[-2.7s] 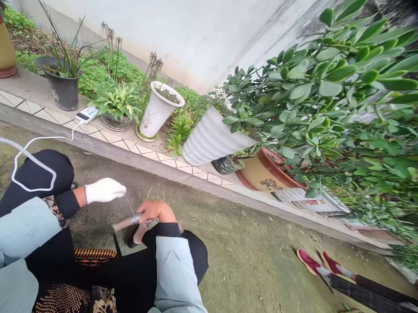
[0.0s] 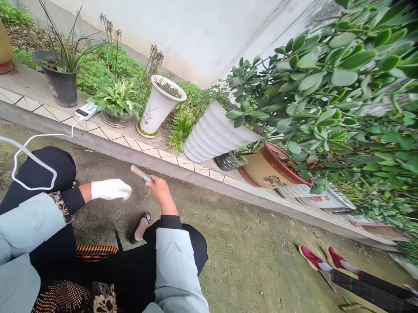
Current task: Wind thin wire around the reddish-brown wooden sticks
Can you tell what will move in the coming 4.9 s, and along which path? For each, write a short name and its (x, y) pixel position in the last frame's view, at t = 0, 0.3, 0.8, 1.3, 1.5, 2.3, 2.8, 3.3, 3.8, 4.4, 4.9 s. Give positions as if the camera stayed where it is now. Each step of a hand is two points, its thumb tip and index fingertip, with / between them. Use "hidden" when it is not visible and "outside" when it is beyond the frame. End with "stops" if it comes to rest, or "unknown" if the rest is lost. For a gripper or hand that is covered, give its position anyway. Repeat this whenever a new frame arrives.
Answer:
thick bent wooden stick: (143, 200) (140, 205) (157, 182) (157, 189) (161, 181) (139, 201) (141, 181) (144, 196) (154, 182) (134, 212) (166, 178)
thin reddish-brown stick: (99, 205) (103, 207) (112, 199) (109, 212) (109, 212) (92, 200) (102, 212) (104, 208) (107, 205) (108, 201) hidden
thin silver wire: (146, 178) (134, 206) (155, 174) (155, 182) (160, 172) (133, 202) (137, 177) (139, 194) (151, 174) (128, 215) (166, 169)
left hand: (127, 197)/(123, 201) (128, 191)/(123, 195) (132, 183)/(131, 189) (126, 175)/(133, 185) (130, 183)/(134, 188) (127, 189)/(126, 191) (130, 178)/(129, 182) (129, 194)/(128, 198) (131, 188)/(129, 192) (127, 192)/(125, 195) (130, 197)/(127, 201)

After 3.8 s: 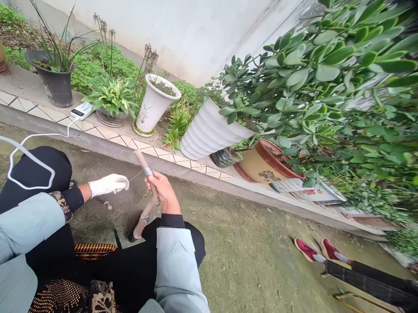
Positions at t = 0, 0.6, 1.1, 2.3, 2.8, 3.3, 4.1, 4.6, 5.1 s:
thick bent wooden stick: (151, 179) (132, 210) (162, 175) (152, 178) (143, 190) (142, 191) (158, 178) (132, 206) (156, 177)
thin reddish-brown stick: (104, 203) (106, 199) hidden (104, 205) (103, 193) (99, 197) (101, 203) (99, 193) (101, 206)
thin silver wire: (148, 171) (126, 212) (163, 166) (148, 174) (139, 188) (138, 191) (155, 172) (127, 207) (155, 169)
left hand: (128, 186)/(127, 190) (124, 190)/(123, 193) (127, 194)/(124, 199) (124, 199)/(120, 201) (124, 185)/(122, 187) (123, 189)/(119, 192) (128, 197)/(123, 202) (122, 183)/(118, 186) (126, 200)/(122, 204)
right hand: (147, 177)/(145, 176) (132, 215)/(129, 213) (160, 170)/(158, 172) (147, 180)/(147, 180) (140, 198)/(137, 195) (141, 197)/(143, 197) (154, 175)/(154, 178) (133, 211)/(130, 209) (153, 174)/(152, 176)

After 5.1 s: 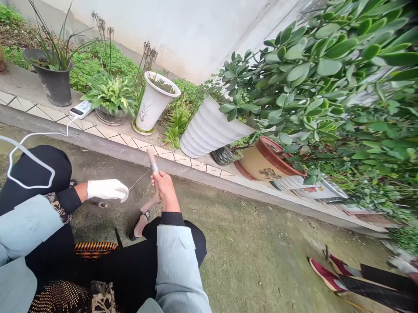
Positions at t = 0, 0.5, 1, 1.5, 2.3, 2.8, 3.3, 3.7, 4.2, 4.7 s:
thick bent wooden stick: (156, 176) (132, 205) (155, 170) (147, 172) (148, 178) (160, 165) (171, 162) (148, 185) (168, 161) (143, 189)
thin reddish-brown stick: (101, 204) (99, 195) (100, 201) (100, 185) (119, 192) (130, 189) (122, 188) (128, 194) (123, 181) (126, 184)
thin silver wire: (155, 168) (126, 206) (151, 167) (142, 171) (142, 177) (158, 162) (169, 153) (144, 185) (168, 152) (140, 188)
left hand: (126, 199)/(122, 203) (124, 179)/(121, 183) (129, 186)/(124, 190) (127, 172)/(123, 176) (136, 159)/(131, 163) (138, 170)/(134, 173) (141, 171)/(137, 175) (138, 173)/(133, 176) (139, 174)/(133, 178) (135, 174)/(129, 177)
right hand: (153, 172)/(152, 175) (133, 211)/(127, 207) (149, 173)/(151, 175) (144, 178)/(138, 175) (149, 180)/(146, 178) (154, 167)/(157, 168) (167, 157)/(165, 161) (147, 188)/(149, 188) (165, 155)/(163, 157) (143, 193)/(143, 194)

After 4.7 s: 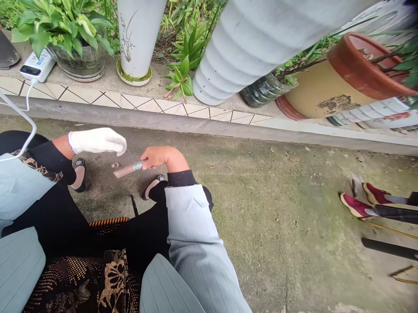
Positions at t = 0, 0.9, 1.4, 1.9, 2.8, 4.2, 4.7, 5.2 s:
thick bent wooden stick: (143, 163) (147, 148) (150, 140) (169, 125) (172, 116) (159, 131) (141, 175) (148, 162)
thin reddish-brown stick: (116, 165) (114, 158) (114, 161) (106, 152) (116, 163) (99, 185) (99, 172) (95, 166)
thin silver wire: (138, 165) (139, 146) (145, 137) (166, 112) (169, 100) (151, 128) (132, 178) (141, 165)
left hand: (124, 150)/(118, 155) (124, 142)/(122, 147) (125, 154)/(120, 159) (123, 145)/(122, 151) (125, 143)/(123, 149) (122, 158)/(116, 163) (115, 146)/(110, 151) (115, 141)/(122, 146)
right hand: (143, 169)/(145, 169) (143, 155)/(139, 153) (149, 145)/(151, 146) (160, 120)/(156, 123) (161, 112)/(156, 113) (154, 138)/(156, 137) (143, 185)/(131, 179) (150, 174)/(133, 165)

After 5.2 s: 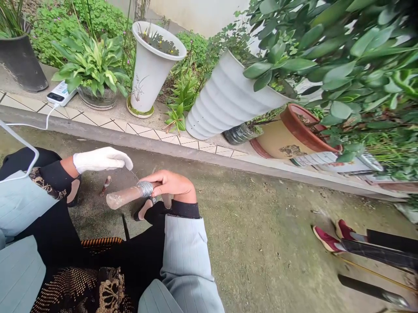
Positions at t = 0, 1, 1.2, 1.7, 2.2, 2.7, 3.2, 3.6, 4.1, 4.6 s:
thick bent wooden stick: (152, 187) (143, 166) (144, 167) (141, 169) (140, 165) (140, 165) (138, 173) (143, 170) (141, 167) (140, 167)
thin reddish-brown stick: (105, 185) (108, 187) (110, 186) (102, 187) (115, 196) (98, 210) (113, 188) (102, 191) (115, 187) (117, 204)
thin silver wire: (145, 189) (142, 156) (142, 157) (141, 158) (137, 160) (137, 159) (137, 161) (142, 159) (138, 160) (137, 160)
right hand: (153, 198)/(138, 187) (133, 161)/(139, 153) (134, 161)/(140, 155) (132, 163)/(137, 160) (131, 165)/(134, 153) (131, 165)/(134, 153) (129, 168)/(135, 165) (133, 164)/(138, 161) (132, 165)/(135, 157) (130, 165)/(133, 156)

